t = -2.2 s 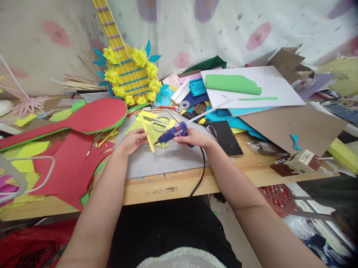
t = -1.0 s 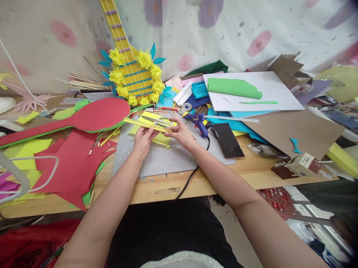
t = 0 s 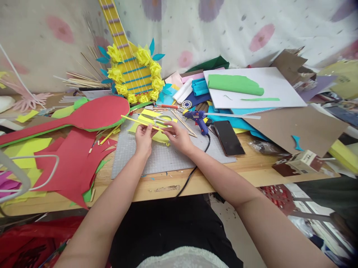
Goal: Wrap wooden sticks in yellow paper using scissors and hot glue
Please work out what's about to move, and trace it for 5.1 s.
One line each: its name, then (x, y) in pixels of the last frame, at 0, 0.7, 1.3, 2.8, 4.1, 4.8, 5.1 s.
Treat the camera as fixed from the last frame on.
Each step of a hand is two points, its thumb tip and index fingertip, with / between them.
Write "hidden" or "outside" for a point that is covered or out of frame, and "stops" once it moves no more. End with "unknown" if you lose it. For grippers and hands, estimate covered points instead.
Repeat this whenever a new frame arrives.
stick wrapped in yellow paper: (145, 124) (146, 124) (148, 120) (149, 123) (151, 127) (152, 128) (152, 129)
left hand: (152, 122)/(148, 126) (151, 121)/(146, 127) (161, 126)/(158, 127) (159, 125)/(156, 129) (151, 123)/(152, 124) stops
right hand: (164, 133)/(162, 125) (171, 123)/(168, 129) (161, 135)/(163, 141) (161, 138)/(162, 140) (165, 134)/(165, 140) (164, 133)/(167, 141) (163, 132)/(164, 141)

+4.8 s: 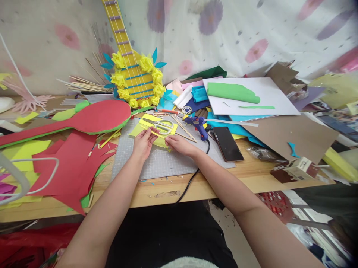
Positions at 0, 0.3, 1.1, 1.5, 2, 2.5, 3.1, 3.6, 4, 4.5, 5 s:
left hand: (151, 127)/(153, 128) (151, 126)/(151, 130) (160, 133)/(146, 130) (151, 128)/(143, 128) (151, 128)/(141, 127) (146, 126)/(136, 129) (152, 127)/(143, 127) (151, 129)/(143, 129) (149, 130)/(140, 129) (137, 122)/(141, 127) (151, 130)/(143, 128)

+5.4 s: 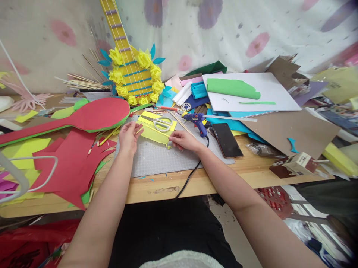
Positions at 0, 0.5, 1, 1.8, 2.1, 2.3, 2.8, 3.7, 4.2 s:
stick wrapped in yellow paper: (156, 131) (156, 131) (156, 131) (153, 135) (154, 134) (154, 135) (156, 132) (149, 150) (150, 150)
left hand: (136, 121)/(134, 124) (145, 126)/(145, 127) (145, 127)/(148, 128) (145, 126)/(141, 127) (143, 122)/(143, 127) (143, 124)/(143, 127) (150, 127)/(145, 126) (157, 133)/(153, 127) (158, 134)/(155, 128)
right hand: (168, 138)/(171, 142) (168, 138)/(171, 141) (168, 138)/(170, 142) (166, 140)/(170, 144) (167, 140)/(170, 143) (168, 140)/(171, 143) (167, 139)/(170, 144) (157, 130)/(162, 126) (159, 131)/(163, 127)

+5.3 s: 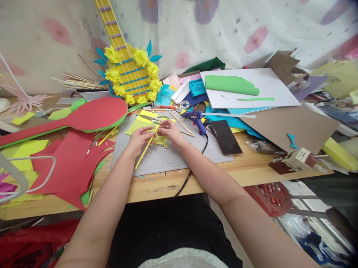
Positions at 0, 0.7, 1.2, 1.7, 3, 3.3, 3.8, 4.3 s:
blue hot glue gun: (195, 117) (194, 117) (185, 118) (174, 126) (175, 125) (175, 125) (179, 123) (194, 117)
right hand: (158, 130)/(161, 125) (194, 127)/(202, 124) (182, 123)/(182, 127) (172, 133)/(176, 134) (172, 132)/(174, 131) (172, 132)/(174, 130) (177, 131)/(178, 127) (190, 121)/(195, 119)

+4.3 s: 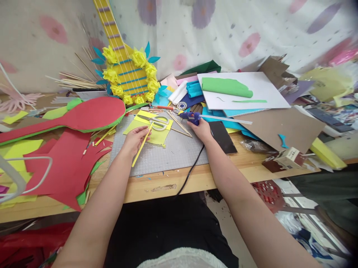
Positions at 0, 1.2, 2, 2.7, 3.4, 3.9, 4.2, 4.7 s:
stick wrapped in yellow paper: (142, 145) (149, 145) (150, 146) (150, 148) (150, 145) stops
left hand: (150, 130)/(148, 127) (158, 137)/(157, 139) (157, 138)/(157, 140) (159, 139)/(155, 140) (160, 138)/(154, 138) (158, 137)/(154, 139) (159, 138)/(156, 140) (160, 139)/(153, 138)
right hand: (187, 122)/(192, 120) (157, 124)/(162, 127) (159, 123)/(160, 130) (157, 125)/(159, 133) (156, 133)/(157, 134) (161, 129)/(162, 132) (163, 123)/(165, 131) (163, 119)/(161, 128)

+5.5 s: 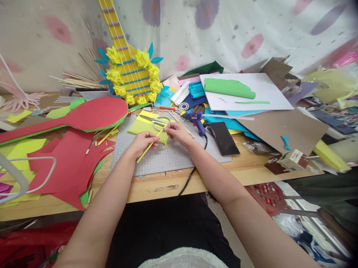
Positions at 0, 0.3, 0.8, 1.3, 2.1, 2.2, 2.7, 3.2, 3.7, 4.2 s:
stick wrapped in yellow paper: (151, 144) (150, 143) (139, 143) (136, 131) (140, 131) stops
white-handled scissors: (158, 121) (158, 121) (158, 122) (160, 113) (158, 134) (158, 134) (157, 134) (162, 133) (159, 136) (159, 135)
left hand: (162, 138)/(155, 139) (161, 137)/(155, 138) (149, 132)/(150, 130) (143, 126)/(143, 127) (148, 130)/(148, 129) (149, 130)/(148, 130) (149, 129)/(147, 132) (148, 130)/(150, 134) (148, 131)/(147, 138) (146, 130)/(145, 138)
right hand: (163, 129)/(167, 132) (168, 130)/(170, 134) (163, 123)/(162, 117) (163, 121)/(165, 120) (155, 143)/(163, 137) (155, 143)/(163, 137) (154, 143)/(161, 136) (158, 140)/(163, 134) (156, 144)/(162, 138) (156, 142)/(162, 137)

